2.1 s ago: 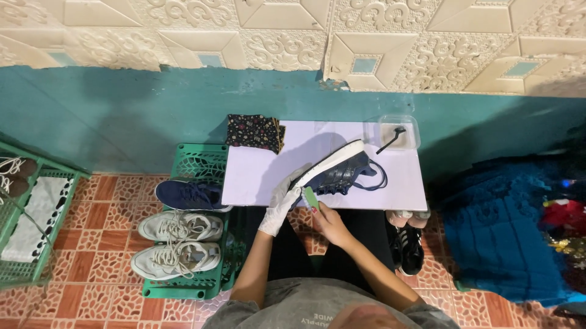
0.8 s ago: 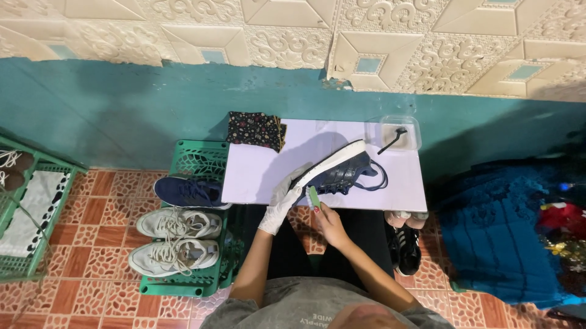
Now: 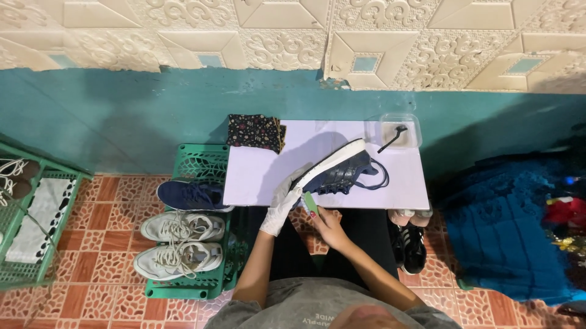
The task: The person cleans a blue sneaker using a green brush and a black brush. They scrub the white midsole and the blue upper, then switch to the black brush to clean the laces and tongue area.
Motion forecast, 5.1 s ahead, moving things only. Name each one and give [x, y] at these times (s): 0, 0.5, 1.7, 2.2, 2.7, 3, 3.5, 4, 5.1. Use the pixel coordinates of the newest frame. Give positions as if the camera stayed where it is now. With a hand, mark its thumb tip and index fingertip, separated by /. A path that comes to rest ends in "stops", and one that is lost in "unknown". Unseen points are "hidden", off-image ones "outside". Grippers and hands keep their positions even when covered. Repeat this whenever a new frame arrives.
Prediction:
green brush: [311, 206] [310, 208] [303, 211] [304, 211] [304, 216] [301, 222] [311, 217] [302, 220] [309, 211]
right hand: [313, 214]/[308, 212] [311, 216]/[304, 211] [302, 215]/[306, 234] [306, 211]/[308, 226] [307, 214]/[309, 230] [304, 225]/[306, 237] [315, 216]/[314, 232] [307, 218]/[307, 234] [311, 211]/[312, 224]

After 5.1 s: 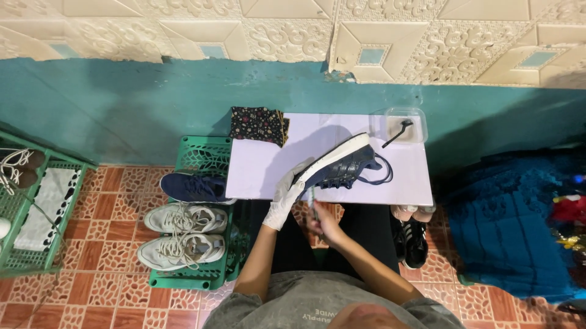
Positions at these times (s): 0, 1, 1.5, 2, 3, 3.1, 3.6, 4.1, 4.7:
green brush: [311, 200] [310, 203] [311, 201] [304, 207] [301, 205] [302, 206] [301, 216] [307, 200] [311, 194]
right hand: [313, 201]/[314, 213] [315, 204]/[316, 216] [314, 200]/[314, 215] [307, 203]/[311, 218] [304, 208]/[307, 221] [304, 208]/[307, 221] [307, 219]/[299, 229] [309, 208]/[305, 208] [313, 195]/[314, 212]

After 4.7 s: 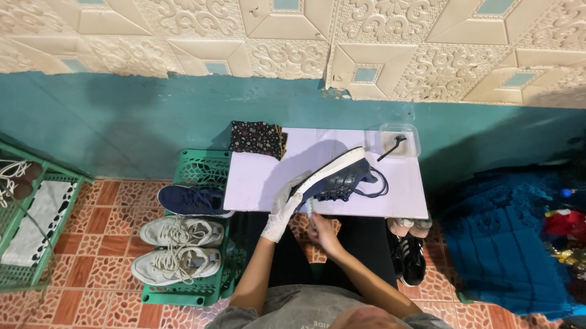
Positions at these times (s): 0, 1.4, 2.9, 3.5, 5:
green brush: [310, 210] [315, 205] [325, 194] [310, 204] [321, 195]
right hand: [312, 211]/[314, 228] [318, 210]/[315, 222] [328, 201]/[323, 213] [312, 211]/[307, 221] [323, 204]/[316, 211]

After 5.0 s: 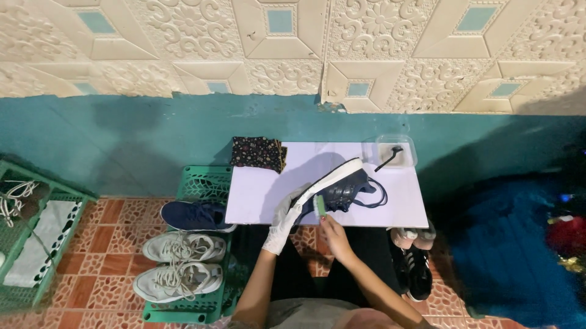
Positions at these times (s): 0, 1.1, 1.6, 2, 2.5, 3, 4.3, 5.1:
green brush: [320, 208] [326, 204] [335, 200] [336, 201] [326, 207] [336, 203] [380, 196] [399, 166]
left hand: [303, 203]/[306, 190] [304, 203]/[306, 191] [305, 203]/[307, 190] [306, 203]/[308, 191] [305, 204]/[308, 192] [304, 205]/[307, 191] [309, 208]/[311, 194] [314, 211]/[316, 197]
right hand: [323, 218]/[316, 225] [329, 211]/[326, 225] [335, 206]/[332, 220] [335, 208]/[333, 223] [326, 212]/[327, 228] [335, 211]/[331, 223] [376, 205]/[387, 204] [395, 181]/[405, 169]

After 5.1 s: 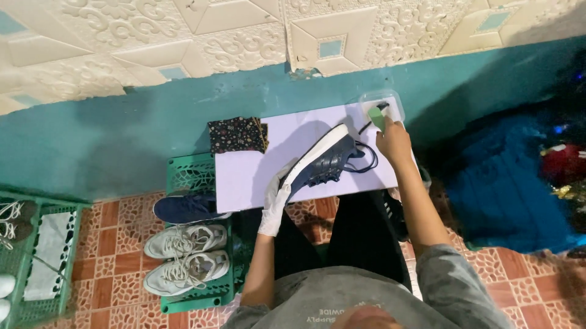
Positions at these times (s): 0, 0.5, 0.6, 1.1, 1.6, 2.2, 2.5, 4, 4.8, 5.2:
green brush: [378, 119] [387, 105] [389, 104] [399, 114] [375, 116] stops
black brush: [368, 124] [368, 124] [368, 124] [368, 124] [370, 126] [390, 118] [395, 115] [394, 122] [337, 159] [327, 163]
right hand: [379, 134]/[388, 119] [376, 128]/[384, 113] [376, 130]/[383, 114] [396, 135]/[394, 122] [372, 132]/[368, 114] [389, 124]/[383, 119] [402, 123]/[395, 119] [401, 143]/[401, 128] [347, 177]/[344, 168] [342, 179]/[335, 164]

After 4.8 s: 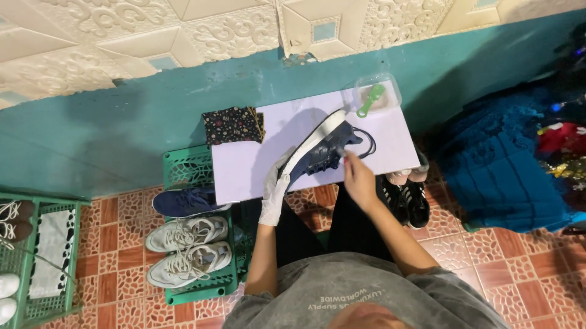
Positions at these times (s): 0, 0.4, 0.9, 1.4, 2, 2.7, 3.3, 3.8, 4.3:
black brush: [335, 146] [324, 150] [331, 139] [323, 148] [330, 140] [332, 138] [334, 139] [352, 129] [351, 128]
right hand: [345, 164]/[342, 155] [341, 166]/[333, 151] [352, 156]/[341, 140] [346, 162]/[335, 151] [352, 156]/[343, 145] [356, 156]/[343, 142] [356, 156]/[344, 143] [367, 150]/[359, 134] [368, 146]/[360, 132]

